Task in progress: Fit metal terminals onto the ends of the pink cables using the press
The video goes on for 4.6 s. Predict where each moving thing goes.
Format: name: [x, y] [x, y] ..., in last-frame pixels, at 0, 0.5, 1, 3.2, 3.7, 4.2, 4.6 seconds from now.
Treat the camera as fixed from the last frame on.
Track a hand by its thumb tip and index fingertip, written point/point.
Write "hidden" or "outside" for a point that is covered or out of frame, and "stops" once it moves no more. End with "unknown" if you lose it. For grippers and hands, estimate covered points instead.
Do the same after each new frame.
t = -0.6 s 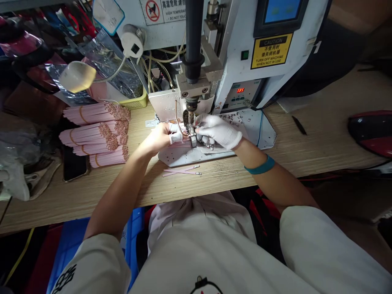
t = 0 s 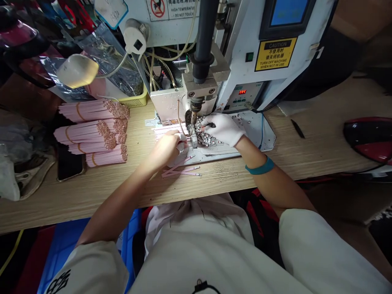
left hand: [181, 144]/[184, 147] [191, 140]/[185, 144] [190, 140]/[188, 142] [182, 177]/[184, 175] [171, 146]/[171, 145] unknown
right hand: [205, 127]/[201, 128] [198, 133]/[197, 130] [195, 134]/[196, 130] unknown

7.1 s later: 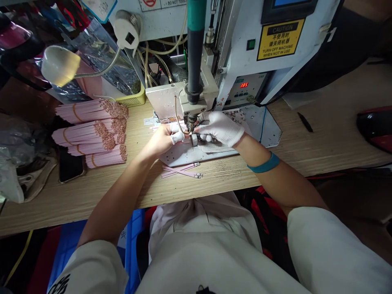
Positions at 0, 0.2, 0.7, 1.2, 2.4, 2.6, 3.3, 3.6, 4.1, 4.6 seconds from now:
right hand: [193, 131]/[197, 124] [194, 131]/[197, 124] [195, 130]/[197, 125] [196, 131]/[200, 134] [210, 135]/[212, 136] [206, 130]/[204, 129] [197, 129]/[203, 127] [194, 130]/[198, 126] stops

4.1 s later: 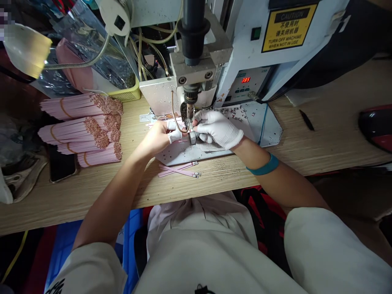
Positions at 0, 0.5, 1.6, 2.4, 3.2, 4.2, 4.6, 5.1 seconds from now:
pink cable: [183, 132] [184, 132] [173, 162] [174, 169] [174, 169] [174, 169] [174, 169] hidden
pink cable: hidden hidden hidden [177, 139] [182, 134] [183, 134] [181, 161] [190, 167]
left hand: [187, 136]/[185, 138] [185, 135]/[183, 137] [181, 156]/[183, 155] [178, 143]/[175, 144] [188, 137]/[183, 138] [185, 136]/[182, 138] [169, 163]/[174, 162] [166, 138]/[158, 140]
right hand: [193, 130]/[195, 125] [194, 129]/[196, 124] [210, 139]/[207, 141] [194, 130]/[195, 125] [192, 130]/[195, 124] [194, 130]/[196, 123] [205, 116]/[210, 114] [209, 130]/[207, 128]

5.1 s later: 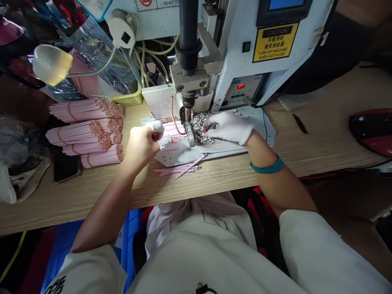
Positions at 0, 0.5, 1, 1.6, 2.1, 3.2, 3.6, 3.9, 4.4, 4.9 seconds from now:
left hand: [166, 139]/[158, 141] [178, 143]/[176, 144] [185, 138]/[182, 140] [184, 138]/[182, 139] [186, 138]/[183, 139] [171, 146]/[175, 146] [176, 138]/[177, 137] [174, 138]/[176, 135] [179, 138]/[180, 139] [185, 138]/[180, 139]
right hand: [207, 132]/[205, 131] [197, 131]/[198, 127] [192, 132]/[192, 127] [193, 132]/[194, 126] [192, 132]/[195, 126] [237, 119]/[235, 118] [207, 123]/[201, 120] [212, 131]/[205, 131] [199, 129]/[196, 128] [190, 132]/[195, 128]

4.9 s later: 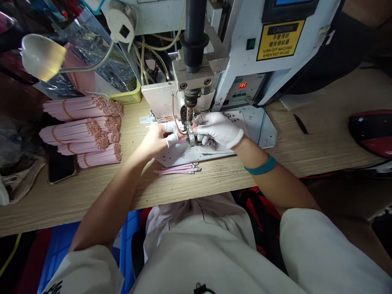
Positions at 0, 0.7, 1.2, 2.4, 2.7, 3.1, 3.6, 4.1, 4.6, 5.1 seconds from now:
pink cable: [181, 137] [183, 137] [183, 136] [183, 135] [183, 135] [183, 134] [183, 133] [183, 162] hidden hidden
left hand: [185, 138]/[181, 139] [187, 139]/[183, 140] [183, 138]/[182, 139] [184, 139]/[184, 139] [183, 138]/[183, 138] [185, 137]/[183, 138] [186, 137]/[183, 138] [176, 163]/[181, 165] [176, 144]/[178, 145] [180, 142]/[177, 143]
right hand: [191, 132]/[195, 128] [192, 133]/[194, 127] [192, 133]/[195, 126] [192, 129]/[197, 133] [190, 131]/[198, 133] [192, 130]/[196, 133] [191, 130]/[195, 133] [204, 129]/[201, 130] [200, 134]/[200, 136] [193, 132]/[194, 128]

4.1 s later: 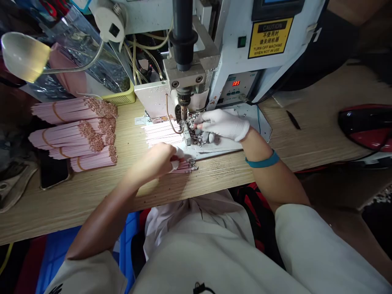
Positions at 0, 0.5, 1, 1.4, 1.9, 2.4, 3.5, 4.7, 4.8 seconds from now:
left hand: [173, 162]/[178, 165] [172, 144]/[175, 145] [176, 141]/[173, 142] [183, 138]/[175, 142] [177, 137]/[176, 139] [176, 137]/[176, 138] [182, 135]/[179, 136] [180, 135]/[177, 138] [178, 142]/[176, 144]
right hand: [200, 128]/[197, 129] [196, 133]/[196, 135] [188, 131]/[190, 127] [188, 130]/[188, 126] [188, 130]/[189, 125] [187, 130]/[190, 124] [188, 131]/[191, 124] [191, 128]/[193, 122] [198, 123]/[198, 119]

